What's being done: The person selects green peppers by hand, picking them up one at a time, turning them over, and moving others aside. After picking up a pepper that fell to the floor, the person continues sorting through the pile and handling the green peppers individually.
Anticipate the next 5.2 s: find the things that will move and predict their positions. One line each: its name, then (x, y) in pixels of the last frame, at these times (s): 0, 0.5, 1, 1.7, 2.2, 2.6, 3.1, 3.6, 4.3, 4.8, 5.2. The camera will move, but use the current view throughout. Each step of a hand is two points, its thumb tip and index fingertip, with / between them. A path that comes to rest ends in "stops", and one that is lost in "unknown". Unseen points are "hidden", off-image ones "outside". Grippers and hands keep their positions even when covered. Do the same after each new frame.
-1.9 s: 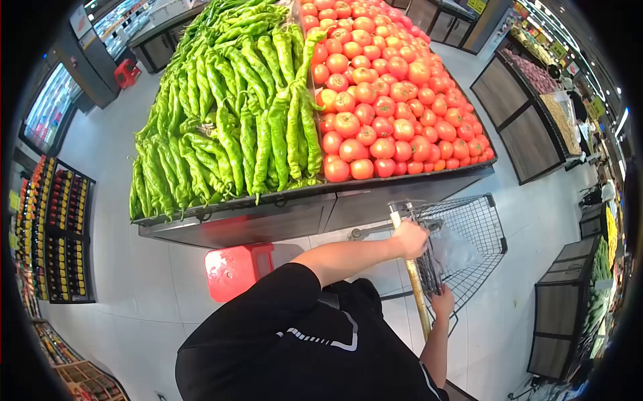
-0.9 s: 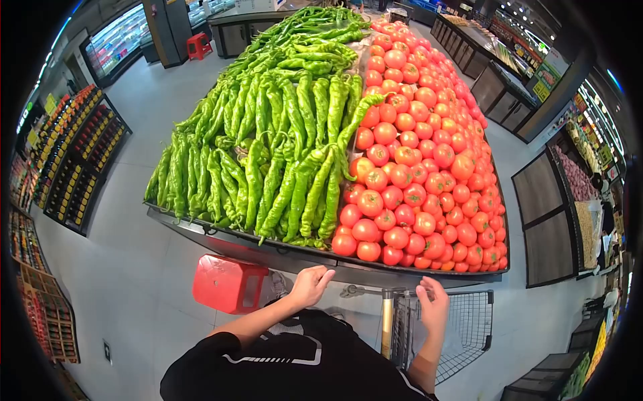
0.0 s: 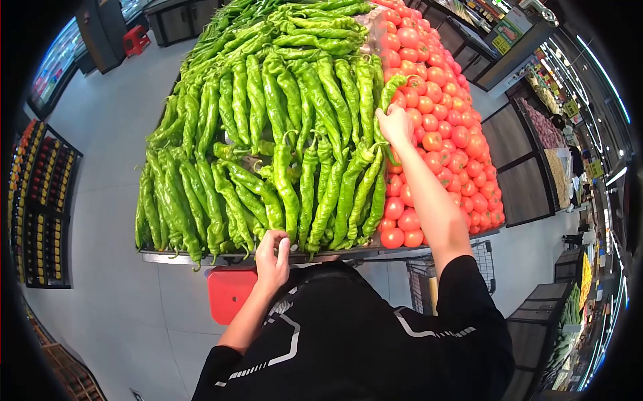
long curved green pepper: (388, 104) (383, 104) (374, 106) (382, 107) stops
long green pepper: (178, 216) (178, 216) (178, 216) (176, 200) (145, 209) (161, 190) (256, 58) (304, 116) stops
long green pepper: (285, 188) (285, 188) (285, 188) (285, 188) (285, 188) (285, 188) (285, 188) (285, 188) (267, 169) (259, 76) (275, 113)
left hand: (285, 238)/(285, 237) (285, 204)/(273, 191) (303, 192)/(270, 170) (187, 205)/(162, 203) (156, 221)/(138, 216) (179, 216)/(153, 206) (267, 85)/(230, 62) (299, 98)/(258, 76) (271, 179)/(249, 163) (272, 89)/(247, 69) (251, 115)/(222, 101)
right hand: (376, 110)/(388, 117) (382, 89)/(393, 83) (364, 79)/(381, 63) (351, 206)/(349, 190) (334, 216)/(331, 206) (334, 220)/(331, 214) (337, 227)/(333, 225) (349, 224)/(347, 221) (343, 231)/(341, 228) stops

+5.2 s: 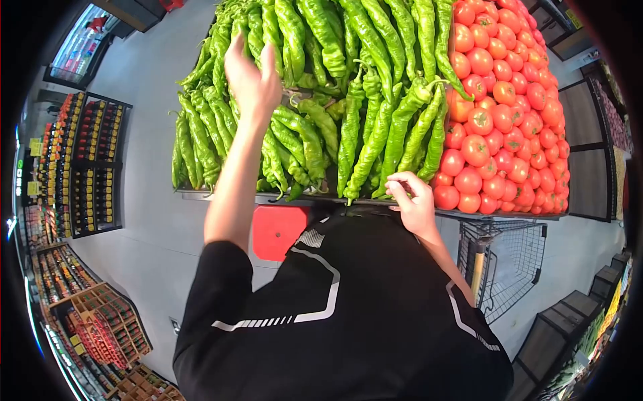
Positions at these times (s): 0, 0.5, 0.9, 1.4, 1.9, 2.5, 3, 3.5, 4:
long green pepper: (281, 150) (281, 150) (254, 129) (260, 130) (264, 136) outside (318, 11) stops
slender green pepper: (435, 148) (435, 148) (435, 148) (435, 148) (435, 148) (435, 148) (438, 134) (462, 130) outside
long pale green pepper: hidden hidden hidden hidden hidden (361, 142) (361, 142) (384, 127) (368, 46)
left hand: (272, 45)/(237, 35) (318, 152)/(292, 134) (295, 121)/(268, 114) (285, 124)/(254, 118) (265, 152)/(248, 129) (357, 3)/outside (395, 76)/(375, 50) (408, 129)/(394, 121) (347, 43)/(364, 48)
right hand: (391, 183)/(389, 180) (363, 185)/(360, 181) (365, 187)/(362, 184) (365, 188)/(363, 185) (371, 196)/(370, 193) (394, 192)/(393, 189) (438, 149)/(456, 137) (456, 144)/(472, 130) (420, 6)/outside

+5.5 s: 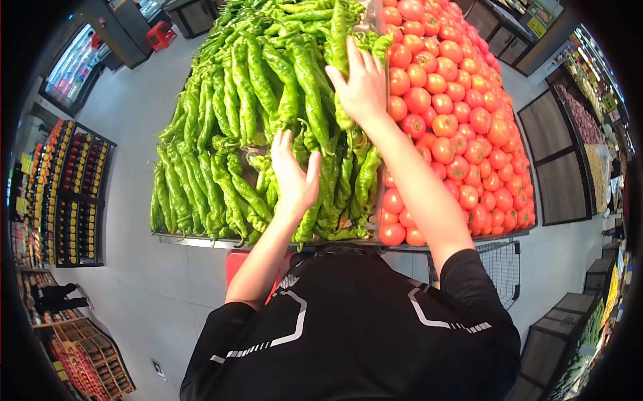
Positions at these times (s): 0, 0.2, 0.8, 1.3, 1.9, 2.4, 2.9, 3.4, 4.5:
long pale green pepper: (341, 55) (326, 73) (332, 82) stops
long green pepper: hidden (324, 184) (348, 210) (382, 68) (373, 61) (373, 61) (373, 61) hidden hidden
long green pepper: hidden hidden hidden hidden (254, 200) (274, 196) (317, 114) (354, 50) hidden
long green pepper: hidden hidden hidden hidden hidden hidden hidden (243, 191) (264, 176)
left hand: (315, 155)/(286, 132) (324, 185)/(303, 166) (325, 235)/(325, 213) (345, 118)/(328, 97) (292, 211)/(274, 199) (265, 211)/(269, 196) (314, 207)/(306, 175) (266, 217)/(250, 208) (286, 192)/(250, 172)
right hand: (328, 68)/(350, 40) (318, 63)/(329, 35) (362, 82)/(370, 61) (373, 116)/(396, 85) (391, 119)/(394, 110) (342, 212)/(339, 209) (319, 161)/(330, 125) (345, 50)/(360, 29) (293, 225)/(295, 188)

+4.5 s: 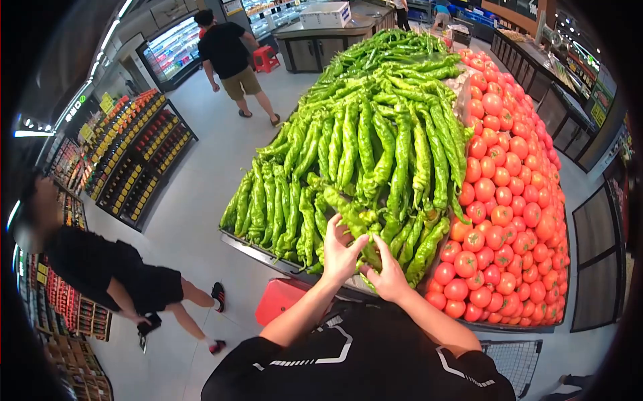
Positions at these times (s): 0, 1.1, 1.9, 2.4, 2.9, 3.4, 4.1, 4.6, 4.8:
long green pepper: hidden (386, 252) (390, 164) (437, 142) (455, 147) (455, 147) hidden hidden hidden
wrinkled green pepper: hidden (321, 217) (325, 226) (366, 144) (395, 128) (388, 127) hidden hidden hidden
long green pepper: hidden hidden hidden (430, 247) (430, 247) (431, 246) (474, 206) (450, 113) (454, 118)
orange-tipped green pepper: hidden hidden hidden hidden (424, 254) (424, 254) (424, 254) (424, 254) (410, 265)
left hand: (366, 236)/(342, 212) (326, 223)/(299, 201) (328, 244)/(310, 230) (382, 150)/(352, 128) (412, 144)/(389, 108) (405, 143)/(383, 111) (341, 221)/(330, 207) (389, 265)/(378, 255) (412, 276)/(401, 259)
right hand: (361, 265)/(373, 236) (387, 236)/(389, 228) (385, 166)/(384, 157) (437, 151)/(453, 136) (454, 225)/(461, 218) (422, 247)/(455, 226) (463, 220)/(485, 201) (443, 116)/(455, 109) (451, 124)/(464, 126)

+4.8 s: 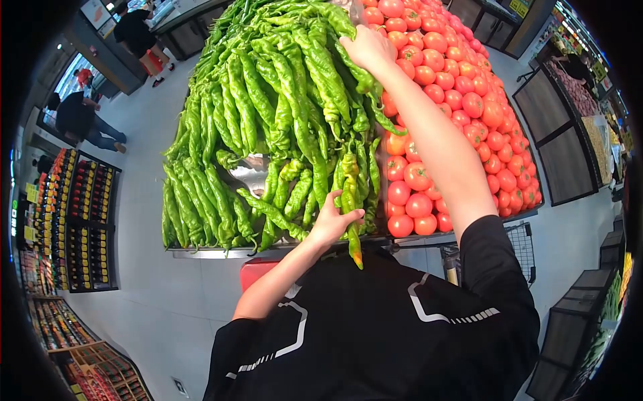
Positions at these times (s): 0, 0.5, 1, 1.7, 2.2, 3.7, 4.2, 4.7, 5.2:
orange-tipped green pepper: (351, 206) (332, 212) (288, 134) (354, 67) (359, 62) stops
bunch of green peppers: hidden hidden hidden (289, 186) (289, 186) (287, 181) (274, 183) (287, 202) (266, 184)
left hand: (363, 212)/(345, 196) (335, 216)/(338, 213) (279, 139)/(308, 131) (268, 221)/(256, 214) (275, 212)/(252, 205) (292, 187)/(263, 175) (280, 196)/(275, 170) (284, 225)/(281, 200) (277, 204)/(276, 179)
right hand: (343, 37)/(361, 34) (333, 52)/(347, 51) (316, 178)/(308, 136) (341, 49)/(346, 29) (324, 228)/(322, 220) (335, 223)/(331, 220) (335, 226)/(332, 223) (314, 207)/(308, 192) (328, 191)/(317, 168)

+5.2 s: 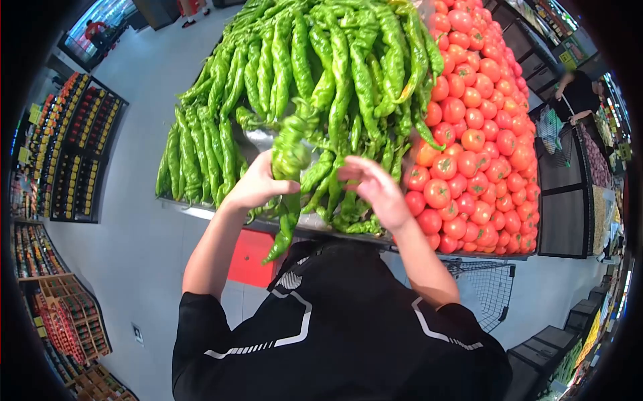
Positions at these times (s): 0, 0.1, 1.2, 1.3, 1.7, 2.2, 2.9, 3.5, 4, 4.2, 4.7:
bunch of green peppers: (289, 160) (302, 127) (400, 43) (405, 46) (413, 54) (413, 54) (413, 54) (413, 54) hidden hidden hidden
long green pepper: hidden hidden (241, 107) (231, 79) (374, 9) (355, 69) (355, 69) (355, 69) hidden hidden hidden
wrinkled green pepper: hidden hidden (310, 181) (310, 181) (310, 181) (310, 181) (302, 163) (291, 153) (377, 11) hidden hidden
left hand: (298, 186)/(303, 158) (312, 156)/(312, 132) (265, 136)/(241, 109) (259, 106)/(221, 74) (393, 36)/(358, 1) (320, 53)/(288, 33) (303, 169)/(298, 154) (302, 157)/(316, 145) (230, 180)/(208, 168) (205, 184)/(184, 178) (217, 195)/(197, 182)
right hand: (355, 187)/(348, 158) (309, 204)/(320, 151) (394, 36)/(417, 14) (403, 28)/(429, 10) (424, 70)/(437, 57) (382, 205)/(381, 197) (372, 229)/(368, 225) (301, 213)/(308, 174) (373, 21)/(386, 10) (351, 7)/outside (227, 179)/(254, 149)

